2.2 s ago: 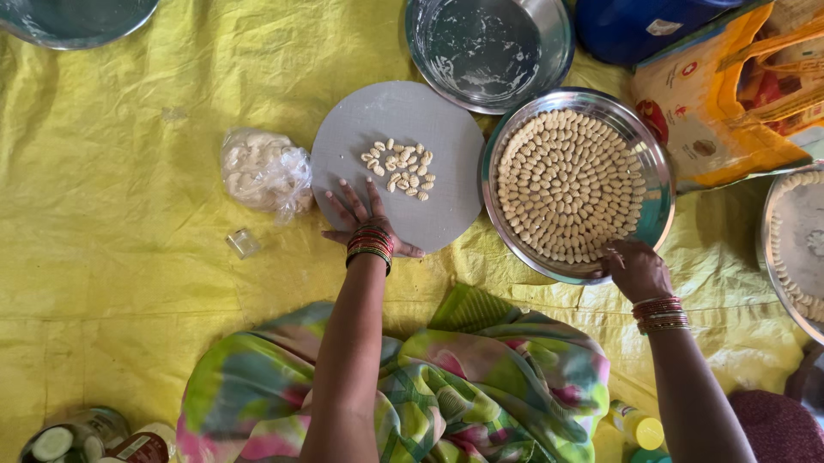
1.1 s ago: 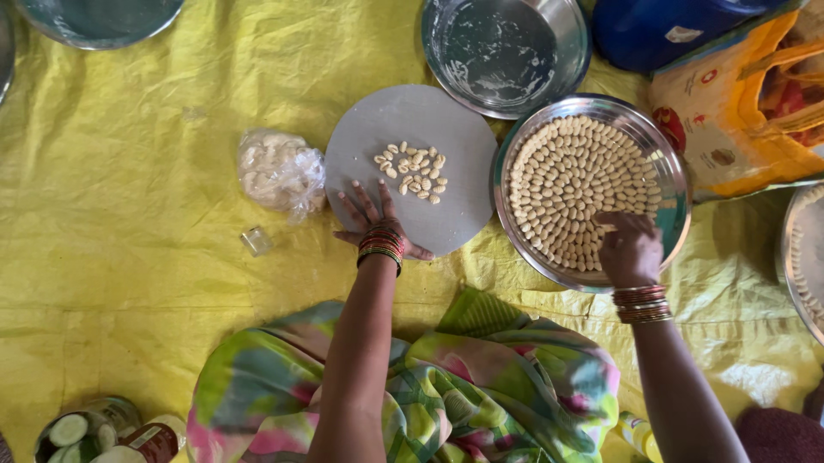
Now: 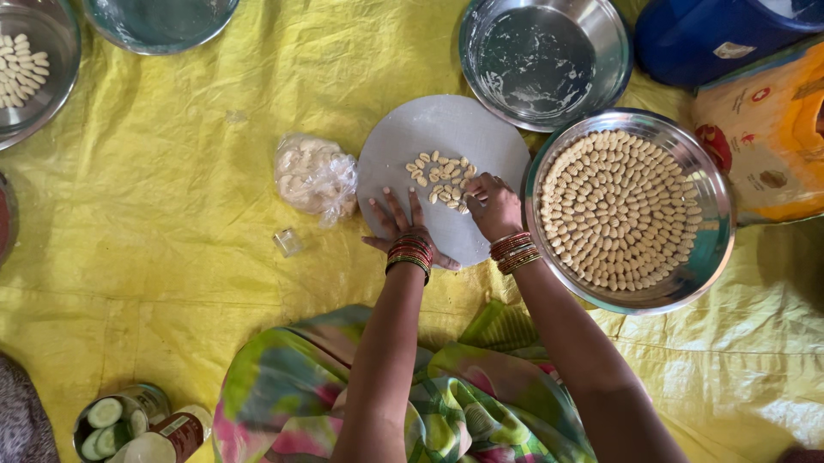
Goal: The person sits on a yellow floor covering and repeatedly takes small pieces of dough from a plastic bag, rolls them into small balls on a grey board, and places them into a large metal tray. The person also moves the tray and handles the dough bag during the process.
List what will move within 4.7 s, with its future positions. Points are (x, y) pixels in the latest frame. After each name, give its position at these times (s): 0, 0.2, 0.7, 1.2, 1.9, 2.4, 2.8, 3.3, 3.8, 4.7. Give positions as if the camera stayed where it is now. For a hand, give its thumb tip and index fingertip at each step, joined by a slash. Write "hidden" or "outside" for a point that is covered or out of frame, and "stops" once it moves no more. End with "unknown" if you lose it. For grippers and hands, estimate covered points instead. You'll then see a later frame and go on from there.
small shell-shaped dough piece: (469, 193) (472, 191) (549, 210) (546, 197) (532, 197) (534, 197) hidden hidden hidden hidden
small shell-shaped dough piece: hidden (467, 196) (467, 196) (467, 196) (467, 196) (467, 196) (467, 196) (460, 195) (481, 184) (524, 189)
right hand: (469, 196)/(471, 188) (477, 194)/(479, 187) (573, 200)/(565, 197) (559, 193)/(554, 187) (545, 197)/(538, 194) (541, 196)/(537, 194) (499, 185)/(495, 183) (466, 203)/(460, 192) (489, 182)/(483, 179) (537, 192)/(531, 182)

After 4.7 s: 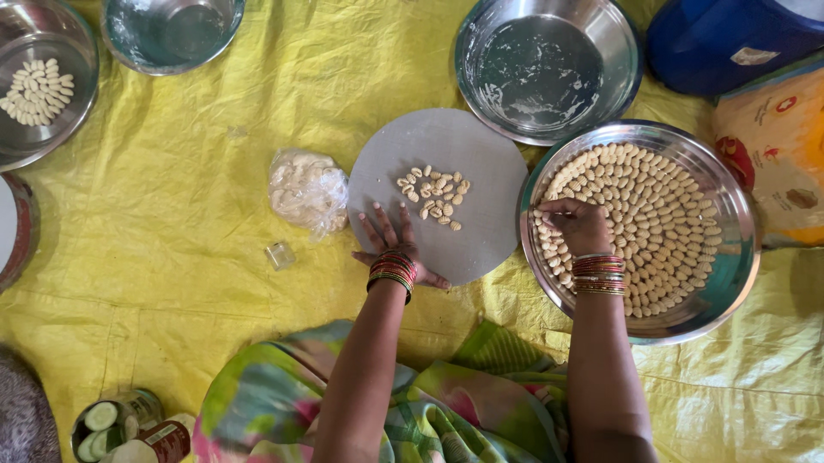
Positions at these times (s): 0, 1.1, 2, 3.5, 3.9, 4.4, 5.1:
small shell-shaped dough piece: (456, 225) (452, 229) (545, 203) stops
right hand: (550, 217)/(543, 207) (452, 235)/(456, 221) (551, 203)/(547, 196) (553, 203)/(547, 194) (551, 203)/(546, 196) (552, 203)/(544, 193) (544, 198)/(544, 187)

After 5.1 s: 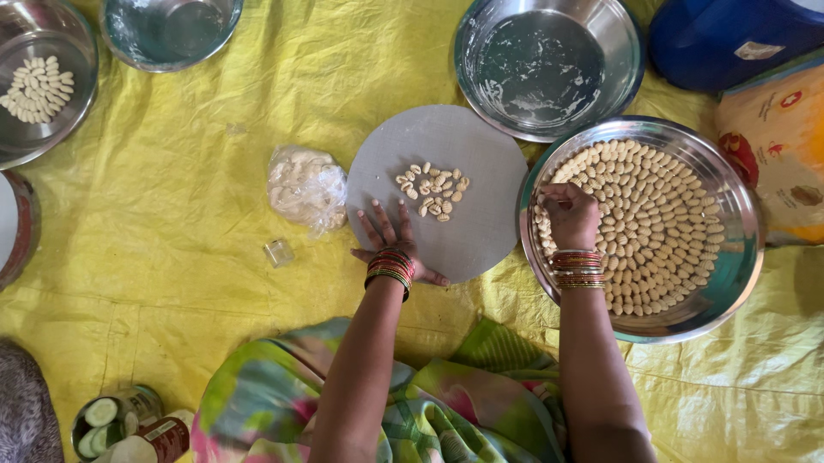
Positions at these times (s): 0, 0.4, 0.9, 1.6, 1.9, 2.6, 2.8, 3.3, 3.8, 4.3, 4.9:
small shell-shaped dough piece: (443, 217) (443, 217) (443, 217) (442, 218) (443, 222) (453, 225) (530, 189) (552, 188) (541, 190) stops
right hand: (546, 197)/(546, 186) (550, 202)/(549, 189) (471, 220)/(468, 209) (445, 236)/(440, 221) (446, 234)/(441, 218) (455, 231)/(453, 219) (533, 191)/(534, 181) (555, 190)/(558, 179) (551, 189)/(553, 178) (555, 190)/(550, 181) (550, 192)/(548, 183)

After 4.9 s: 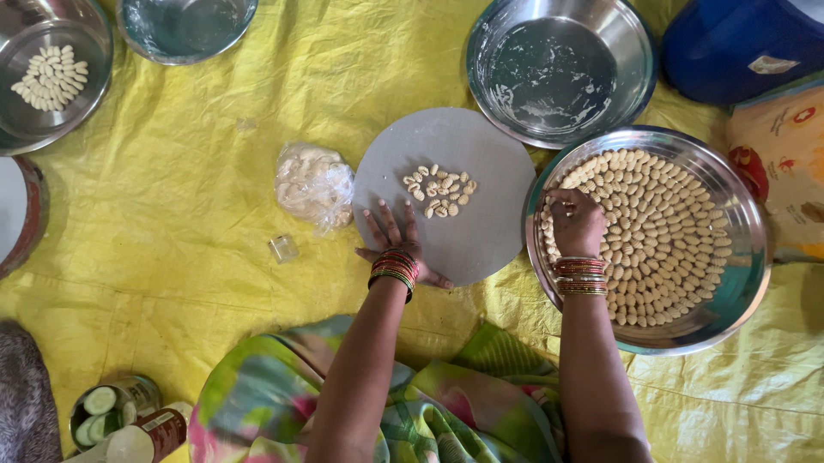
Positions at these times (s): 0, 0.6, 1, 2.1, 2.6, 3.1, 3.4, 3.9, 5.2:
small shell-shaped dough piece: (463, 199) (463, 199) (463, 199) (460, 205) (455, 208) (456, 224) (546, 196) (558, 189) (555, 195)
right hand: (557, 201)/(555, 192) (562, 202)/(556, 192) (557, 203)/(556, 192) (461, 232)/(456, 212) (447, 231)/(451, 209) (458, 225)/(451, 215) (549, 206)/(549, 192) (569, 195)/(567, 183) (575, 197)/(564, 189)

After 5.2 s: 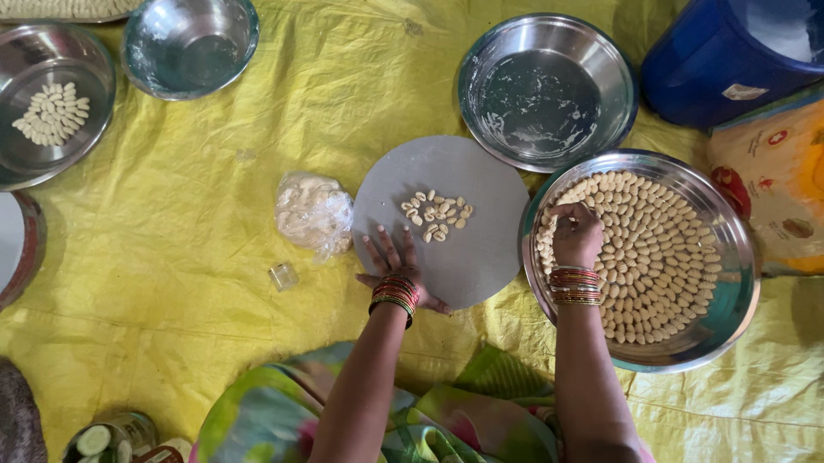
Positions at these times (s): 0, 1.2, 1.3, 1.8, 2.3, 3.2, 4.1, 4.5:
small shell-shaped dough piece: (465, 213) (465, 213) (465, 214) (471, 216) (480, 229) (557, 194) (549, 197) (549, 198)
right hand: (567, 217)/(556, 209) (488, 223)/(474, 210) (470, 234)/(461, 214) (472, 236)/(469, 218) (478, 232)/(482, 223) (571, 198)/(568, 192) (562, 197)/(558, 191) (558, 200)/(556, 195)

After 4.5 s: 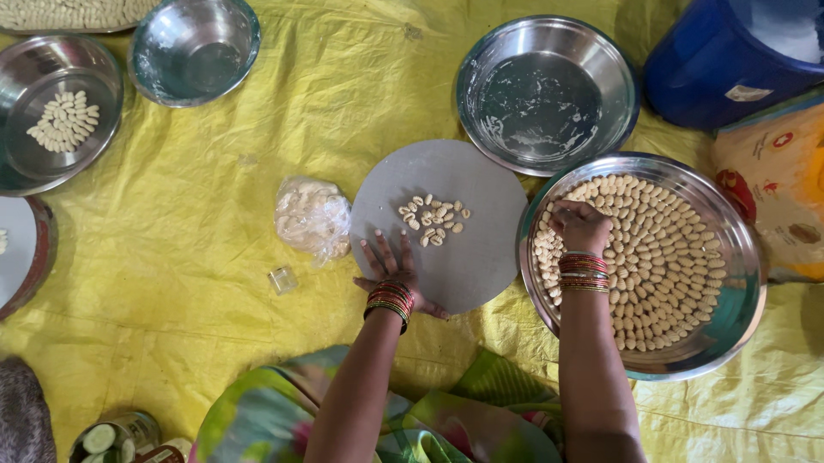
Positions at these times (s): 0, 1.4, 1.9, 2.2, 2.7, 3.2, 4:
small shell-shaped dough piece: hidden (468, 223) (540, 202) (569, 202) (557, 202) stops
right hand: (559, 209)/(557, 204) (470, 226)/(467, 210) (540, 201)/(542, 195) (577, 199)/(576, 192) (565, 201)/(563, 194) stops

